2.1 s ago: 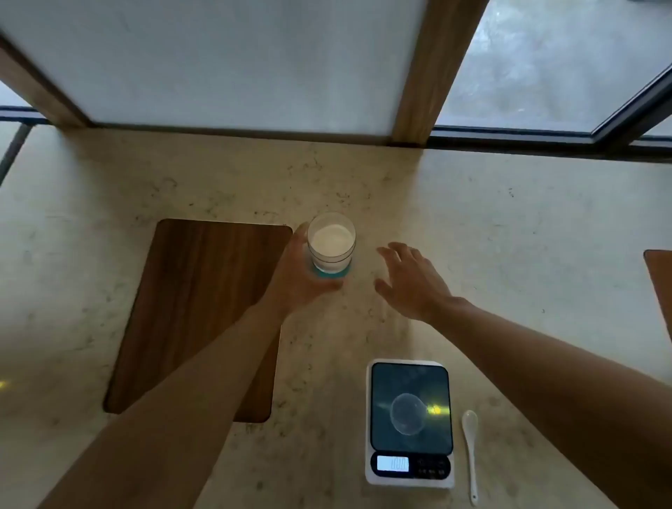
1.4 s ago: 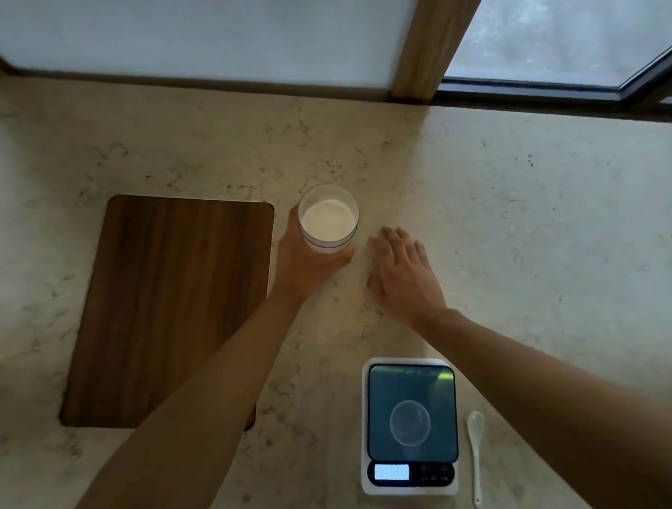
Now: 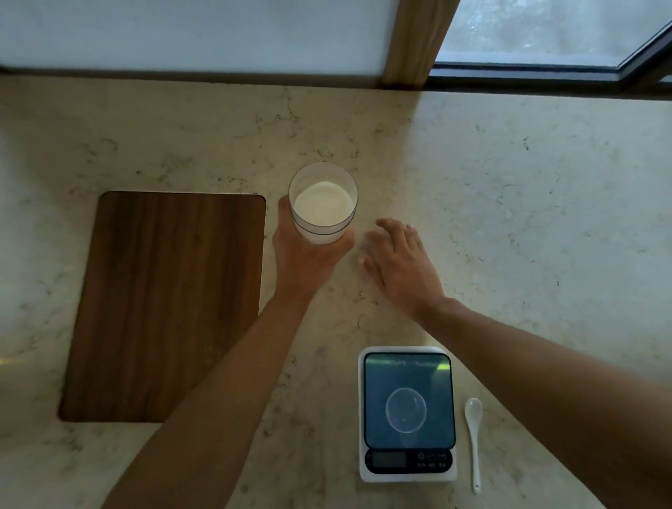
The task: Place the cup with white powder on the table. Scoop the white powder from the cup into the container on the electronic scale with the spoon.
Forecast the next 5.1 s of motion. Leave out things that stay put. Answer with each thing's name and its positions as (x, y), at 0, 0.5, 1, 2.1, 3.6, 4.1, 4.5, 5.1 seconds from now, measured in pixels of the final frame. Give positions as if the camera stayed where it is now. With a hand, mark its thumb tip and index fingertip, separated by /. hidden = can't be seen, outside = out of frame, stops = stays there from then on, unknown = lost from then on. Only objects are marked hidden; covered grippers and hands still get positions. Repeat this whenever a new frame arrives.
clear cup with blue base and white powder: (323, 204) (326, 275) (339, 373) (367, 456) (358, 428) (334, 478) outside (340, 488)
white plastic spoon: (475, 440) (475, 440) (475, 440) (475, 440) (466, 344) (466, 359) (479, 381) (405, 476)
left hand: (353, 230)/(308, 195) (365, 305)/(306, 247) (376, 417)/(325, 344) (388, 487)/(359, 436) (388, 471)/(345, 395) outside/(315, 462) outside/(342, 494) outside/(323, 477)
right hand: (363, 258)/(371, 235) (394, 256)/(413, 275) (481, 345)/(495, 378) (478, 464)/(499, 484) (506, 401)/(493, 393) (495, 400)/(488, 398) (517, 417)/(512, 425) (474, 499)/(457, 489)

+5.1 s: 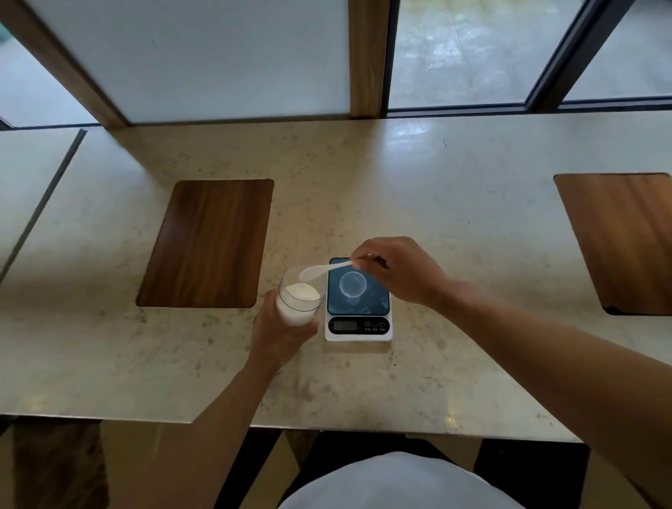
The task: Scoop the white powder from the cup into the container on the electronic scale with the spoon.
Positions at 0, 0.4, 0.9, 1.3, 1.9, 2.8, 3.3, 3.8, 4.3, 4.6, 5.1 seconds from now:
clear cup with blue base and white powder: (300, 296) (303, 306) (308, 308) (306, 304) (308, 298) (308, 294) (308, 291) (297, 294) stops
white plastic spoon: (331, 268) (320, 285) (326, 296) (323, 291) (326, 284) (332, 273) (330, 270) (343, 268) (364, 280) stops
left hand: (319, 323)/(292, 294) (315, 334)/(291, 302) (317, 338)/(296, 300) (317, 332)/(294, 295) (321, 324)/(299, 291) (321, 320)/(298, 289) (323, 317)/(300, 287) (313, 321)/(289, 289) stops
right hand: (358, 257)/(354, 263) (343, 273)/(343, 283) (341, 284)/(350, 296) (335, 279)/(344, 290) (346, 271)/(349, 282) (355, 260)/(357, 273) (355, 259)/(357, 272) (368, 258)/(371, 272) (384, 272)/(387, 284) (386, 274)/(388, 286) (383, 270)/(385, 281)

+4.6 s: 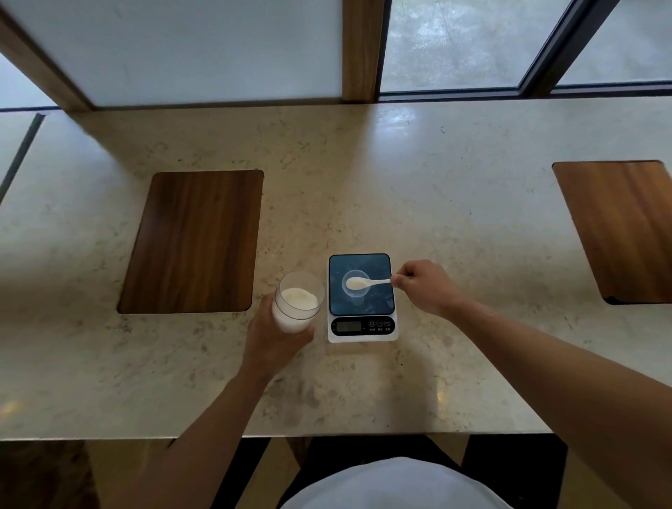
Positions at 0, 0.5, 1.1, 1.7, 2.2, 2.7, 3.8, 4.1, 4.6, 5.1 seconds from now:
white plastic spoon: (372, 282) (370, 279) (373, 276) (372, 269) (371, 248) (332, 259) (334, 287) (328, 283) (325, 275) (322, 287)
right hand: (392, 273)/(394, 285) (388, 269)/(391, 279) (389, 268)/(392, 275) (388, 264)/(390, 268) (398, 247)/(400, 259) (367, 244)/(365, 256) (357, 269)/(351, 278) (356, 269)/(353, 277) (353, 267)/(353, 269) (350, 275)/(353, 284)

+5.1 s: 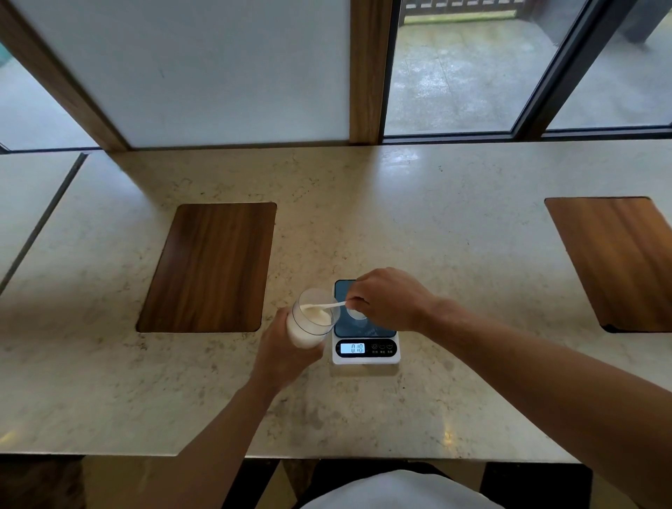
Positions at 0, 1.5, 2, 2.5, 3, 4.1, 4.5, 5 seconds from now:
white plastic spoon: (328, 305) (335, 307) (343, 299) (353, 287) (367, 290) (378, 300) stops
right hand: (353, 294)/(356, 304) (361, 291)/(360, 303) (371, 285)/(373, 300) (384, 273)/(383, 288) (395, 280)/(394, 297) (401, 290)/(400, 304) (396, 288)/(398, 299) (395, 285)/(396, 292)

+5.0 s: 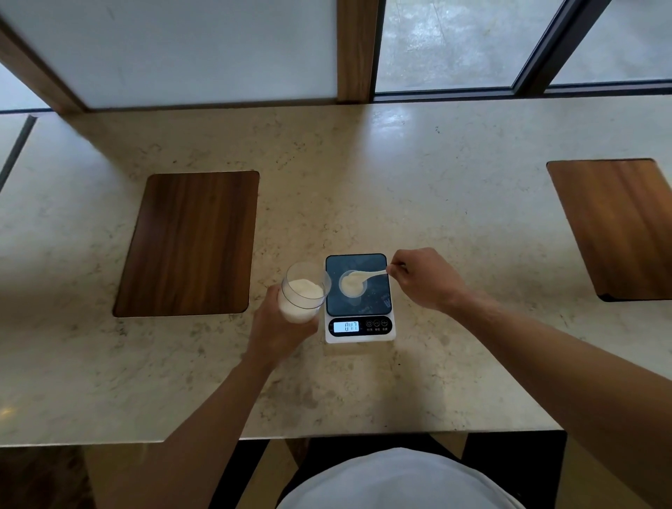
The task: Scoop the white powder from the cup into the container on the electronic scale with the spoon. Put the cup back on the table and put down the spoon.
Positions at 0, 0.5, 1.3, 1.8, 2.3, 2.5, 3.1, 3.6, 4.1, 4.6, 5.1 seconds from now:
clear cup with blue base and white powder: (303, 294) (306, 291) (306, 289) (303, 286) (302, 275) (299, 262) (285, 208) (282, 175) (276, 152) (270, 158) (269, 157)
white plastic spoon: (372, 274) (370, 271) (372, 269) (367, 263) (365, 238) (355, 230) (332, 185) (325, 165) (325, 162) (324, 159) (322, 154)
left hand: (320, 322)/(291, 286) (323, 322)/(296, 287) (324, 320)/(296, 285) (322, 316)/(293, 280) (321, 304)/(291, 270) (319, 291)/(289, 257) (303, 232)/(276, 201) (298, 194)/(272, 170) (296, 166)/(265, 150) (293, 166)/(263, 155) (294, 170)/(252, 149)
right hand: (391, 261)/(392, 268) (389, 260)/(392, 268) (394, 257)/(394, 264) (395, 254)/(389, 268) (392, 243)/(385, 256) (383, 235)/(375, 247) (353, 192)/(348, 199) (343, 175)/(337, 181) (342, 172)/(336, 179) stops

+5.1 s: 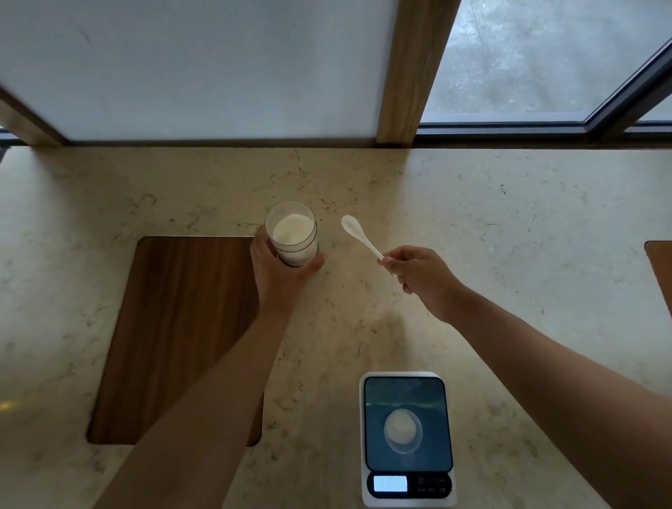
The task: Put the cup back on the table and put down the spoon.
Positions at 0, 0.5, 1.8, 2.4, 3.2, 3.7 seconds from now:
white plastic spoon: (363, 238) (393, 265) (475, 446) stops
left hand: (325, 256)/(270, 224) (318, 292)/(256, 253) (391, 508)/(354, 450) (382, 507)/(342, 449) (387, 495)/(350, 438) (388, 497)/(351, 438)
right hand: (386, 260)/(380, 267) (411, 292)/(407, 297) (476, 475)/(472, 476) (474, 467)/(470, 466) (471, 471)/(472, 493) (473, 468)/(480, 473)

